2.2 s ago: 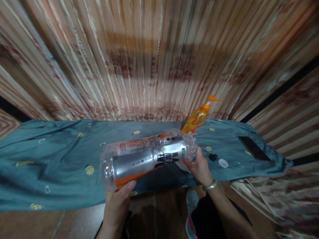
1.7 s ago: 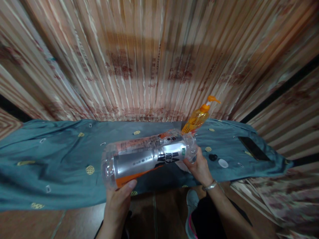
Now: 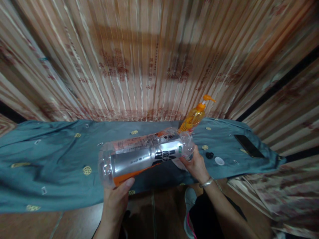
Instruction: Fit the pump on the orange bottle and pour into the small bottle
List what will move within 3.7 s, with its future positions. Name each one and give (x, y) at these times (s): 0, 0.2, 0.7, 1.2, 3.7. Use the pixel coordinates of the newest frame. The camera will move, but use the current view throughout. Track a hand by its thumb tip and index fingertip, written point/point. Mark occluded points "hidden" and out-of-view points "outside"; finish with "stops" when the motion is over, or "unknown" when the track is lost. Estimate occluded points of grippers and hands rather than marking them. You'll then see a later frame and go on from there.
left hand: (129, 174)/(119, 154) (129, 172)/(118, 153) (127, 175)/(118, 154) (127, 173)/(119, 154) (137, 172)/(115, 151)

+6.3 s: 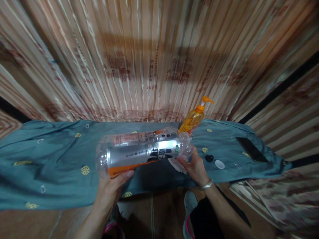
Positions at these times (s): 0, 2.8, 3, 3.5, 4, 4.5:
left hand: (133, 167)/(125, 155) (131, 168)/(117, 151) unknown

